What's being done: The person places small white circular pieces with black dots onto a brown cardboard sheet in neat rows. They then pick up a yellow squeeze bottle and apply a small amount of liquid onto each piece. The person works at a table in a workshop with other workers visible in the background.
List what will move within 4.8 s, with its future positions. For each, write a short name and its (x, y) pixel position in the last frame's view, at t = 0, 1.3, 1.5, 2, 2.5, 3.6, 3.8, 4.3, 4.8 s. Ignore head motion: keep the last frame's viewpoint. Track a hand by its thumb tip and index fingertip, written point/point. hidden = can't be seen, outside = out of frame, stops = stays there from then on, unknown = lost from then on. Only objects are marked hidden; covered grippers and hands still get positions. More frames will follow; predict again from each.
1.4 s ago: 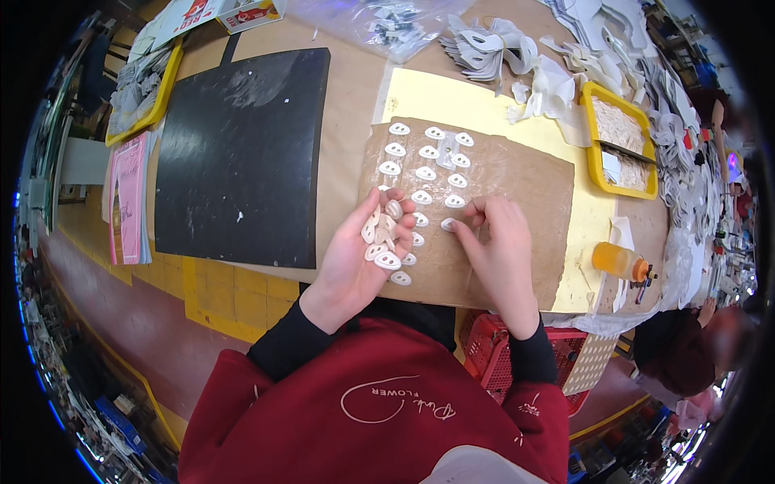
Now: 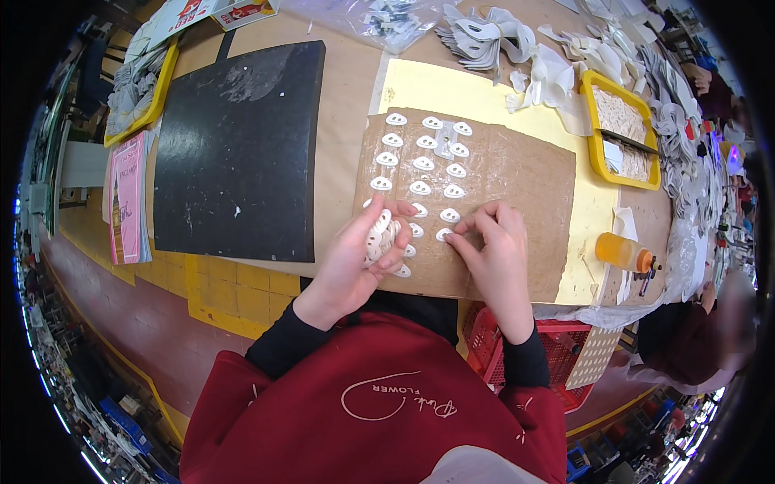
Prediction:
handful of white two-hole pieces: (380, 236) (363, 239) (385, 243) (360, 225) (334, 206) (404, 242) (416, 248) (427, 224) (410, 220)
white two-hole piece: (444, 235) (450, 215) stops
white two-hole piece: hidden (438, 257) (440, 255) (444, 246) (447, 236) stops
white two-hole piece: hidden hidden hidden (437, 258) (437, 275) (443, 255) stops
white two-hole piece: hidden hidden hidden hidden hidden (443, 269) (492, 240) (469, 222) (505, 163)
left hand: (372, 195)/(414, 210) (370, 209)/(394, 231) (398, 226)/(421, 236) (431, 257)/(444, 249) (319, 168)/(352, 155) (447, 277)/(450, 269) (434, 251)/(444, 255) (444, 222)/(459, 220) (434, 216)/(448, 217)
right hand: (456, 237)/(465, 225) (450, 259)/(457, 252) (453, 253)/(467, 240) (450, 268)/(449, 259) (450, 283)/(445, 274) (458, 273)/(457, 256) (500, 241)/(499, 234) (480, 222)/(479, 210) (511, 176)/(510, 170)

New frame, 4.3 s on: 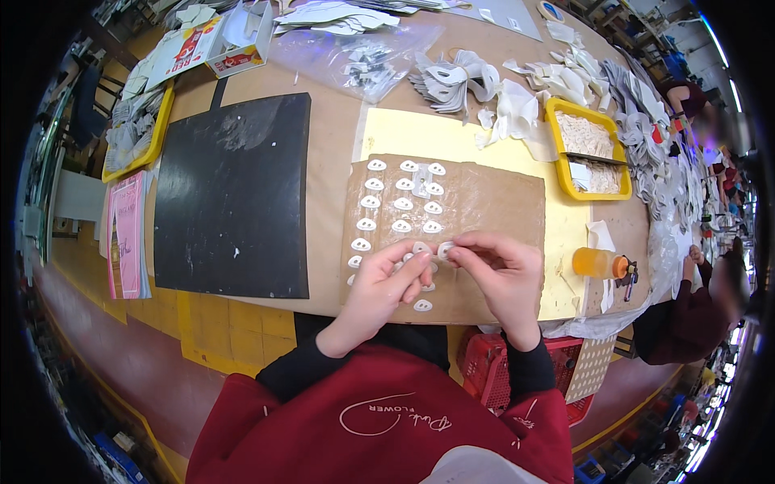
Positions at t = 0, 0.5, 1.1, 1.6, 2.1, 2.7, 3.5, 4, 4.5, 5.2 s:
handful of white two-hole pieces: (409, 258) (395, 255) (395, 267) (410, 272) (405, 254) (413, 273) (402, 260) (410, 262) (414, 271) (411, 274)
white two-hole piece: (446, 252) (475, 197) (463, 172) stops
white two-hole piece: hidden (414, 243) (418, 253) (432, 244) (439, 242) (443, 269) (462, 192) stops
white two-hole piece: hidden hidden hidden hidden hidden hidden (424, 250) (439, 253) (458, 215) (459, 210)
left hand: (424, 255)/(438, 251) (415, 250)/(429, 250) (418, 263)/(423, 268) (425, 252)/(432, 266) (431, 250)/(436, 248) (436, 270)/(442, 263) (424, 256)/(426, 260) (433, 257)/(436, 262) (433, 264)/(447, 257) (436, 268)/(447, 269)
right hand: (456, 252)/(455, 240) (482, 208)/(481, 202) (469, 174)/(476, 173) (451, 238)/(446, 226) (449, 247)/(442, 244) (459, 271)/(453, 262) (470, 194)/(471, 190) (446, 265)/(443, 257) (470, 214)/(471, 212) (470, 206)/(476, 203)

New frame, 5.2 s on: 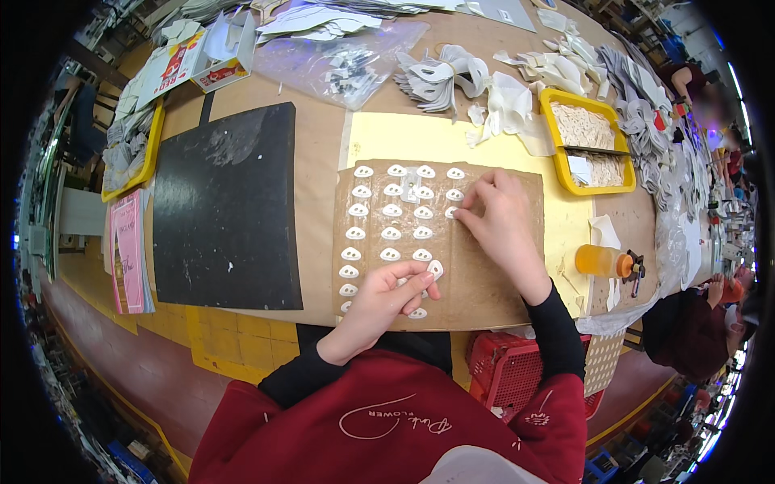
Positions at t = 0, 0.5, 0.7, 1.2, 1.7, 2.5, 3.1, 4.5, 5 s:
handful of white two-hole pieces: (403, 282) (403, 276) (412, 283) (404, 289) (401, 287) (424, 300) (413, 296) (400, 304) (412, 308)
white two-hole piece: (435, 269) (434, 257) (462, 228) (453, 234) stops
white two-hole piece: hidden hidden hidden hidden (434, 272) (447, 262) (453, 254) stops
white two-hole piece: hidden hidden hidden hidden hidden hidden (421, 283) (462, 272) (450, 275)
left hand: (429, 275)/(441, 275) (428, 268)/(437, 268) (425, 273)/(440, 262) (429, 283)/(437, 277) (429, 278)/(432, 277) (444, 299)/(456, 286) (419, 280)/(434, 266) (418, 286)/(431, 268) (422, 286)/(442, 284)
right hand: (464, 208)/(470, 205) (444, 263)/(444, 259) (471, 229)/(478, 226) (464, 233)/(468, 227) (455, 258)/(459, 248) (455, 265)/(459, 259) (461, 249)/(473, 244) (473, 282)/(474, 281) (464, 274)/(470, 271)

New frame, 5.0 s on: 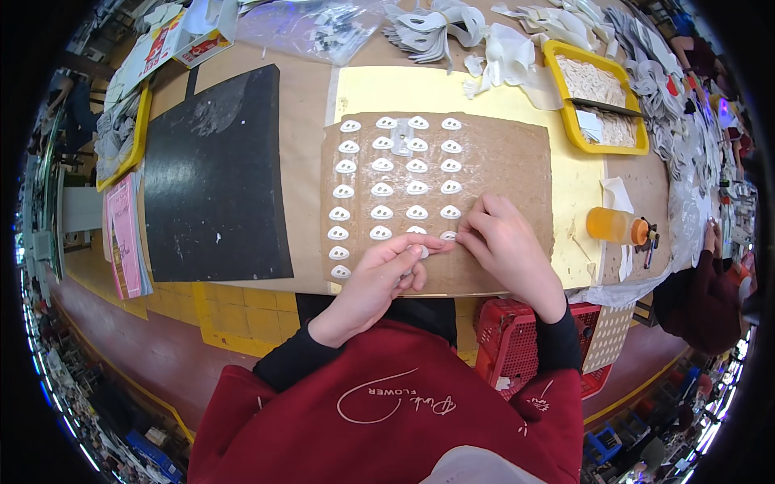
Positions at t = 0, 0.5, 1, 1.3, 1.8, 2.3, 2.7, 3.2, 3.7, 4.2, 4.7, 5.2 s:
handful of white two-hole pieces: (408, 272) (407, 274) (406, 275) (369, 257) (384, 274) (399, 275) (376, 266) (388, 262) (392, 262) (388, 256) (397, 245) hidden
white two-hole piece: (419, 252) (427, 250) (449, 253) stops
white two-hole piece: hidden hidden hidden (377, 244) (416, 269) (444, 281) (446, 277) stops
white two-hole piece: hidden hidden hidden hidden hidden hidden (385, 247) (418, 249) (439, 268) (480, 127) stops
white two-hole piece: hidden hidden hidden hidden hidden hidden hidden hidden hidden (394, 248) (403, 235) (418, 229)
white two-hole piece: hidden hidden hidden hidden hidden hidden hidden hidden hidden (381, 263) (392, 252) (411, 257)
left hand: (418, 248)/(440, 246) (428, 247)/(441, 235) (420, 246)/(431, 238) (385, 236)/(397, 208) (411, 269)/(413, 275) (431, 276)/(428, 281) (393, 239)/(406, 215) (418, 256)/(423, 259) (422, 257)/(428, 259) (405, 234)/(416, 202) (377, 190)/(427, 185) (388, 199)/(447, 199)
right hand: (465, 235)/(471, 232) (464, 248)/(468, 236) (460, 263)/(460, 255) (461, 262)/(465, 257) (460, 252)/(470, 242) (456, 285)/(460, 278) (459, 281)/(466, 279) (464, 266)/(475, 260) (456, 266)/(457, 256) (489, 126)/(495, 129) (489, 131)/(507, 133) (435, 252)/(426, 232)

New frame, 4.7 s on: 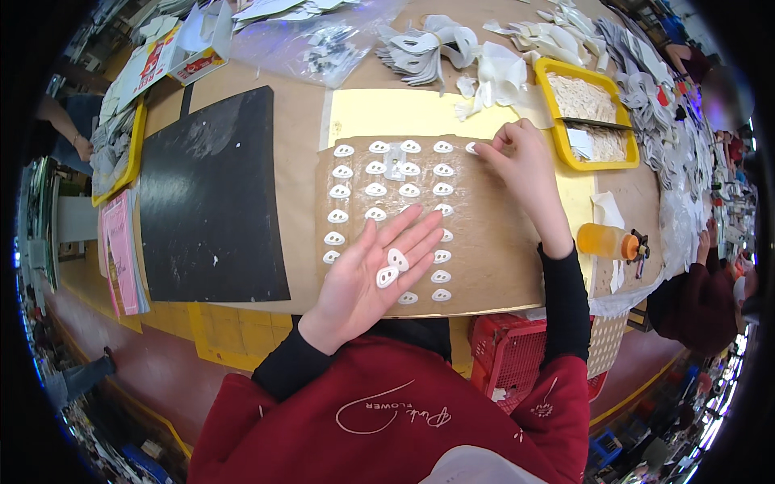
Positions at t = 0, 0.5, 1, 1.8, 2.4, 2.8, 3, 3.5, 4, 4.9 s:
white two-hole piece: (397, 259) (411, 253) (426, 246) (475, 170) stops
white two-hole piece: (386, 277) (405, 281) (407, 288) (409, 300) (403, 282) (450, 220) (469, 192) (472, 187) stops
left hand: (371, 216)/(420, 209) (382, 224)/(439, 222) (414, 252)/(420, 239) (422, 273)/(418, 219) (373, 226)/(416, 203) (374, 221)/(412, 196) (371, 224)/(403, 194) (373, 236)/(401, 215) (378, 244)/(403, 225) (352, 244)/(370, 231)
right hand: (480, 152)/(499, 154) (429, 276)/(420, 257) (442, 261)/(442, 239) (482, 168)/(478, 160) (477, 192)/(478, 178) (437, 268)/(435, 252) (481, 196)/(483, 190) (484, 185)/(493, 175) (575, 115)/(584, 105) (553, 82)/(555, 82)

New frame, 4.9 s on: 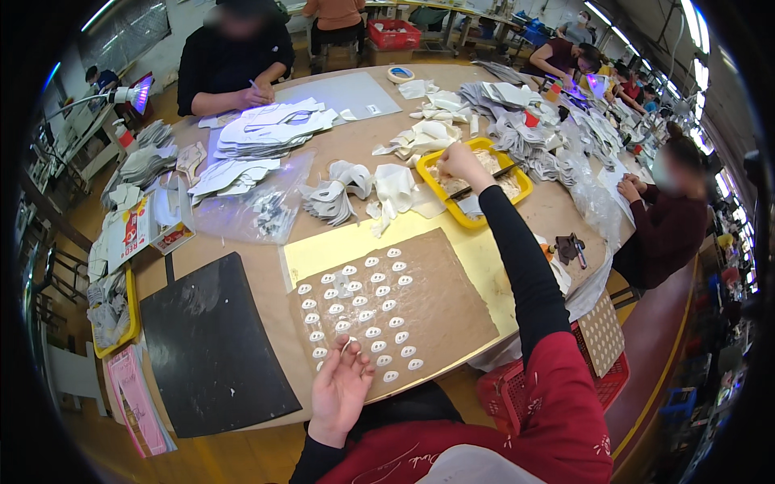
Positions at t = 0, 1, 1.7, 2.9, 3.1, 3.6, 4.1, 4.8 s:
handful of white two-hole pieces: (443, 166) (399, 339) (403, 348) (383, 350) (379, 348) (382, 349) (387, 360) (397, 364)
white two-hole piece: hidden hidden (412, 328) (412, 296) stops
white two-hole piece: hidden hidden hidden (405, 333) (404, 330) (408, 330) (419, 311) (418, 309)
white two-hole piece: hidden hidden hidden hidden hidden hidden (388, 343) (410, 346)
left hand: (332, 350)/(342, 337) (381, 325)/(404, 315) (394, 327)/(412, 317) (397, 338)/(399, 328) (393, 337)/(396, 330) (397, 336)/(398, 327) (385, 343)/(397, 335) (402, 347)/(414, 351)
right hand: (440, 168)/(442, 166) (413, 333)/(397, 324) (427, 326)/(417, 316) (418, 293)/(421, 292) (420, 291)/(423, 289) (421, 326)/(422, 325) (427, 308)/(432, 306) (424, 338)/(425, 333)

